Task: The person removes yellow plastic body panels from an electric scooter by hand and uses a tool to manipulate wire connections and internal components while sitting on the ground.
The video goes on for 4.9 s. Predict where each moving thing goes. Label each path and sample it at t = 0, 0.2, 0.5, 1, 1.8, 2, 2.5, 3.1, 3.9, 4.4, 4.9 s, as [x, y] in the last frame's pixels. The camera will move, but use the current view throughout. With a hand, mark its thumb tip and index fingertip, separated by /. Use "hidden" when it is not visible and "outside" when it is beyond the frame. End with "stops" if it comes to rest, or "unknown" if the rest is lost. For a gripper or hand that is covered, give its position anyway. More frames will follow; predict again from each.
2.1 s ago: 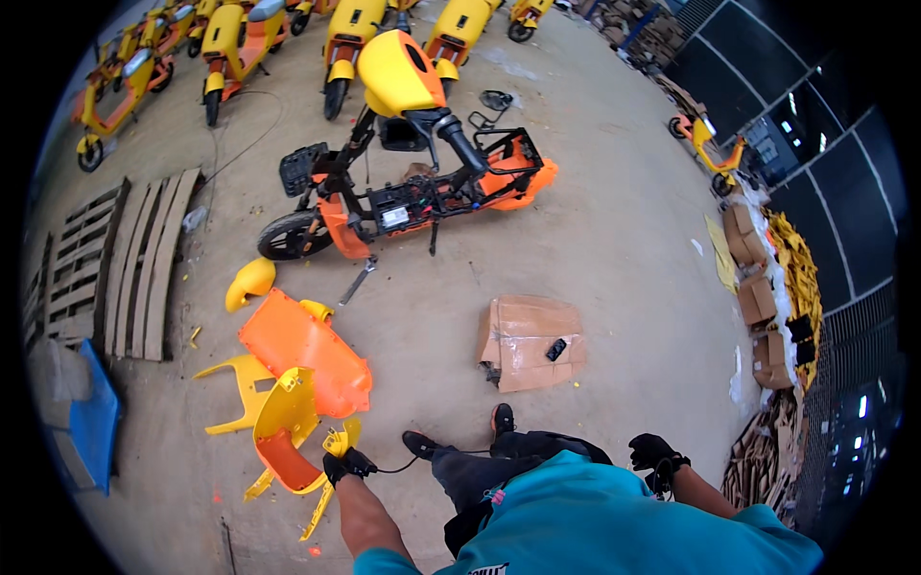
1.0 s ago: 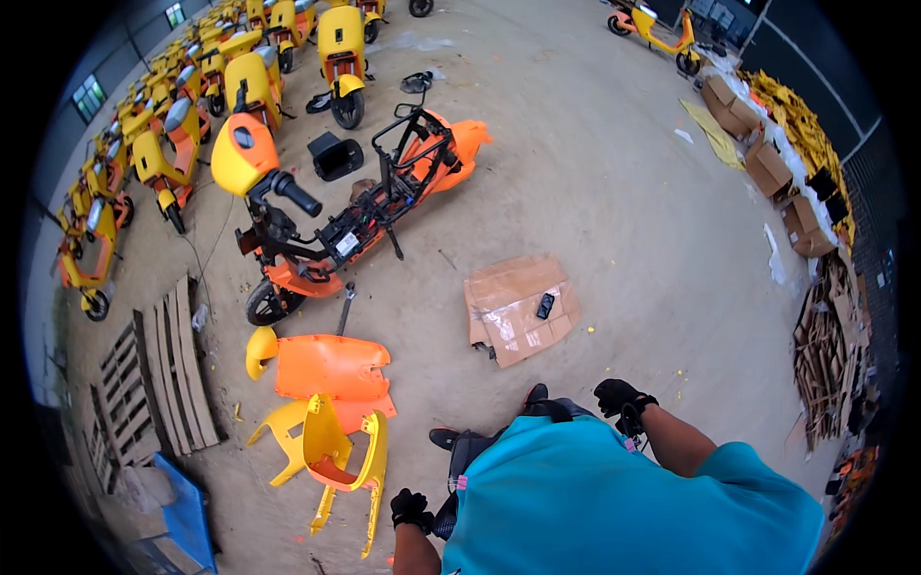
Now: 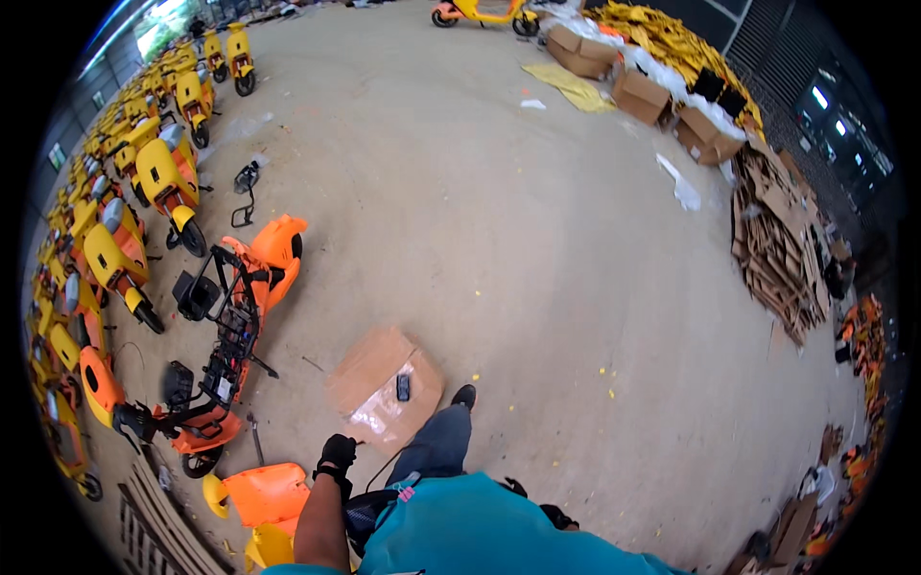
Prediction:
orange tail light panel: [250, 262] [250, 262] [250, 262] [250, 262] [250, 262] [250, 262] [250, 262] [250, 262] [250, 262] [250, 262] [266, 278]
left hand: [351, 458]/[348, 461] [336, 444]/[334, 445] [361, 389]/[356, 388] [362, 351]/[353, 353] [341, 283]/[336, 290] [298, 243]/[302, 246] [290, 245]/[293, 246] [280, 226]/[282, 230] [258, 222]/[259, 229] [227, 256]/[232, 254] [223, 269]/[236, 266]
right hand: [528, 519]/[531, 517] [521, 487]/[524, 485] [555, 387]/[555, 372] [543, 320]/[547, 322] [435, 168]/[432, 168] [421, 161]/[425, 166] [346, 122]/[346, 121] [269, 127]/[263, 129] [182, 187]/[182, 187] [144, 225]/[147, 222] [136, 206]/[136, 212]

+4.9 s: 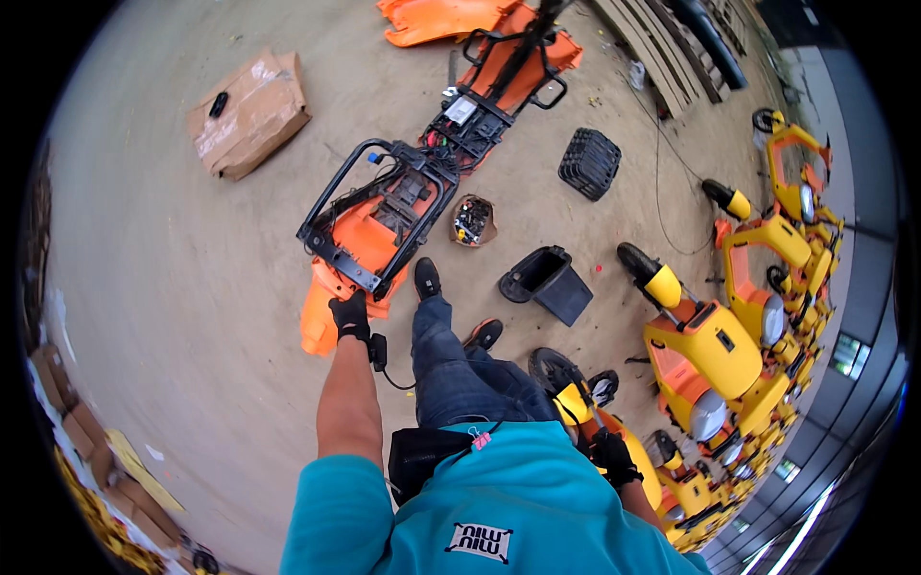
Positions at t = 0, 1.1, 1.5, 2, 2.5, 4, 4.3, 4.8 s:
orange tail light panel: [343, 287] [342, 292] [325, 285] [312, 251] [318, 255] [343, 250] stops
left hand: [361, 290]/[346, 295] [352, 299]/[341, 296] [339, 285]/[329, 284] [349, 245]/[316, 262] [371, 225]/[326, 243] [354, 283]/[361, 281] [352, 293]/[357, 289] [362, 325]/[360, 327]
right hand: [590, 451]/[592, 441] [628, 355]/[625, 356] [611, 346]/[610, 339] [604, 358]/[604, 358] unknown

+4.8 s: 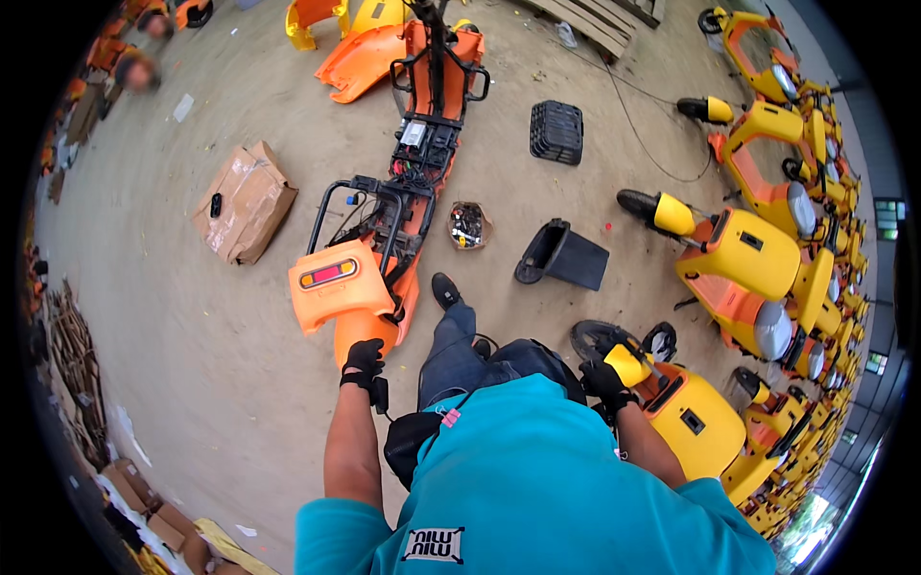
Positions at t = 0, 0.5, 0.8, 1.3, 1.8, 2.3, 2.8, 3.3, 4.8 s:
dark electric screwdriver: hidden hidden hidden hidden hidden hidden hidden [563, 253] [297, 471]
left hand: [380, 341]/[381, 345] [375, 385]/[375, 387] [364, 392]/[365, 390] [373, 398]/[375, 394] [388, 380]/[391, 381] [435, 363]/[435, 366] [527, 365]/[522, 365] [526, 359]/[524, 360] [313, 486]/[316, 479]
right hand: [579, 380]/[580, 368] [559, 421]/[563, 418] [555, 421]/[557, 421] [550, 394]/[553, 397] [574, 397]/[574, 397] [590, 291]/[591, 294] [582, 262]/[583, 258] [554, 255]/[556, 254] [304, 476]/[309, 475]

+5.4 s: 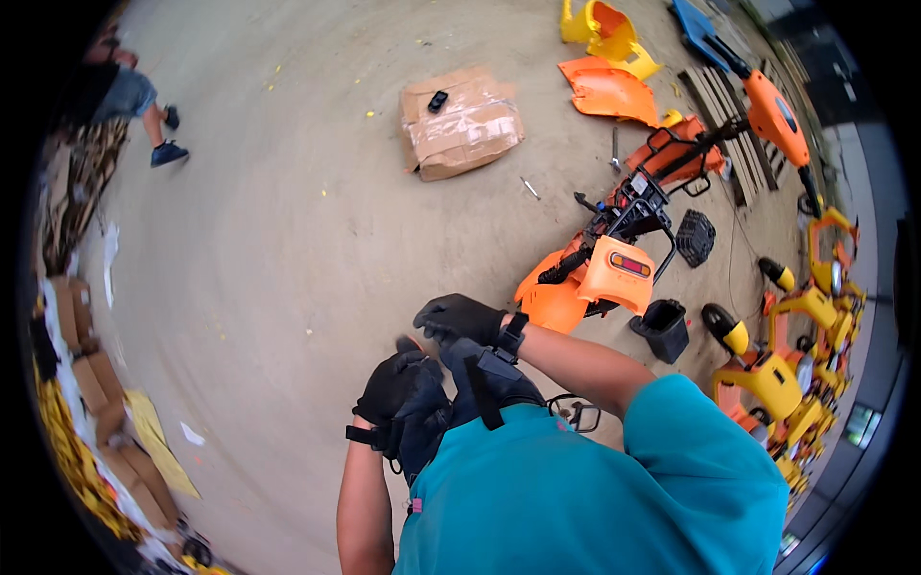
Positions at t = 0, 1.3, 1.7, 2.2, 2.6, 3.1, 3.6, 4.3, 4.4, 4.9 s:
dark electric screwdriver: [412, 349] [552, 154] [599, 164] hidden hidden hidden hidden hidden hidden hidden
left hand: [416, 370]/[422, 362] [556, 157]/[554, 168] [597, 168]/[593, 175] [612, 175]/[608, 176] [594, 165]/[586, 167] [538, 195]/[533, 199] [536, 211]/[534, 211] [533, 213]/[534, 207] [536, 209]/[537, 203] [524, 193]/[527, 187]
right hand: [426, 324]/[419, 328] [544, 270]/[534, 275] [559, 260]/[550, 259] [538, 261]/[532, 254] [500, 230]/[496, 224] [489, 255]/[484, 249] [497, 248]/[492, 241] [508, 228]/[501, 228] [508, 234]/[501, 234] [511, 223]/[508, 220]

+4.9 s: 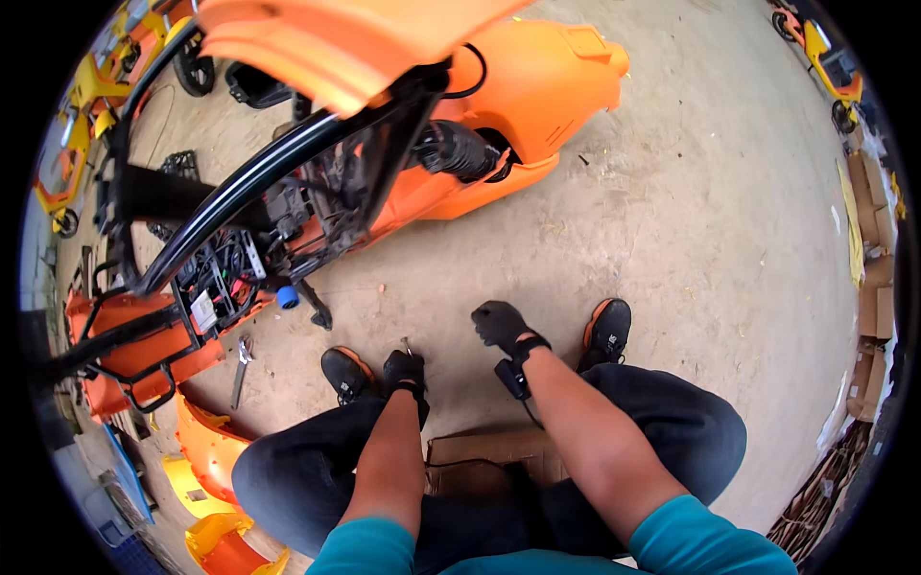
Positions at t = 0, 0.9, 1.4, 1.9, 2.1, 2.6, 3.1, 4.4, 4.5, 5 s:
dark electric screwdriver: hidden hidden hidden [398, 313] [510, 290] [552, 307] [541, 316] [517, 344] [517, 344] [523, 339]
long silver screwdriver bit: [407, 346] [487, 310] [764, 206] [665, 256] [578, 286] [594, 276] [563, 276] [536, 307] [536, 307] [544, 306]
narrow orange side trim: hidden [480, 174] [480, 174] [480, 174] [480, 174] [480, 174] [471, 180] [407, 161] stops
left hand: [419, 355]/[409, 362] [481, 311]/[473, 306] [409, 279]/[419, 287] [417, 285]/[427, 290] [486, 236]/[496, 244] [540, 270]/[550, 269] [446, 224]/[425, 205] [420, 198]/[414, 199] [414, 198]/[411, 198] [422, 203]/[409, 205]
right hand: [475, 314]/[476, 322] [486, 310]/[493, 310] [714, 202]/[690, 193] [585, 255]/[567, 261] [544, 281]/[512, 296] [563, 299]/[534, 310] [541, 309]/[521, 318] [511, 342]/[506, 350] [512, 341]/[509, 353] [517, 337]/[513, 345]

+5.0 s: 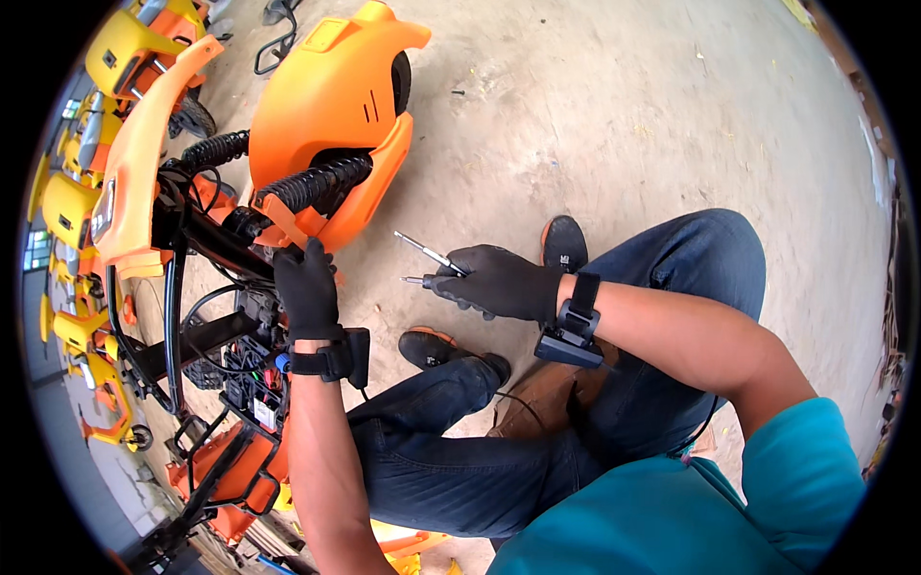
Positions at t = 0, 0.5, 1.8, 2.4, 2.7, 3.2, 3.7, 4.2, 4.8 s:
dark electric screwdriver: [449, 286] [448, 282] [452, 268] [456, 261] [467, 280] [491, 270] [499, 266] [494, 269] [490, 257]
long silver screwdriver bit: [427, 252] [429, 247] [438, 229] [439, 220] [435, 250] [435, 246] [431, 234] [449, 229] [447, 215]
narrow orange side trim: [285, 223] [291, 234] [313, 259] stops
left hand: [315, 240]/[314, 246] [325, 250]/[324, 270] [419, 249]/[432, 254] [432, 251]/[444, 244] [456, 240]/[467, 252] [470, 243]/[469, 257] [472, 234]/[468, 245] [474, 236]/[470, 244] [462, 229]/[466, 239]
right hand: [438, 288]/[448, 296] [435, 280]/[456, 295] [444, 269]/[449, 275] [446, 260]/[457, 264] [457, 280]/[468, 266] [463, 277]/[472, 265] [466, 258]/[468, 254] [469, 266]/[470, 259] [469, 255]/[469, 248]

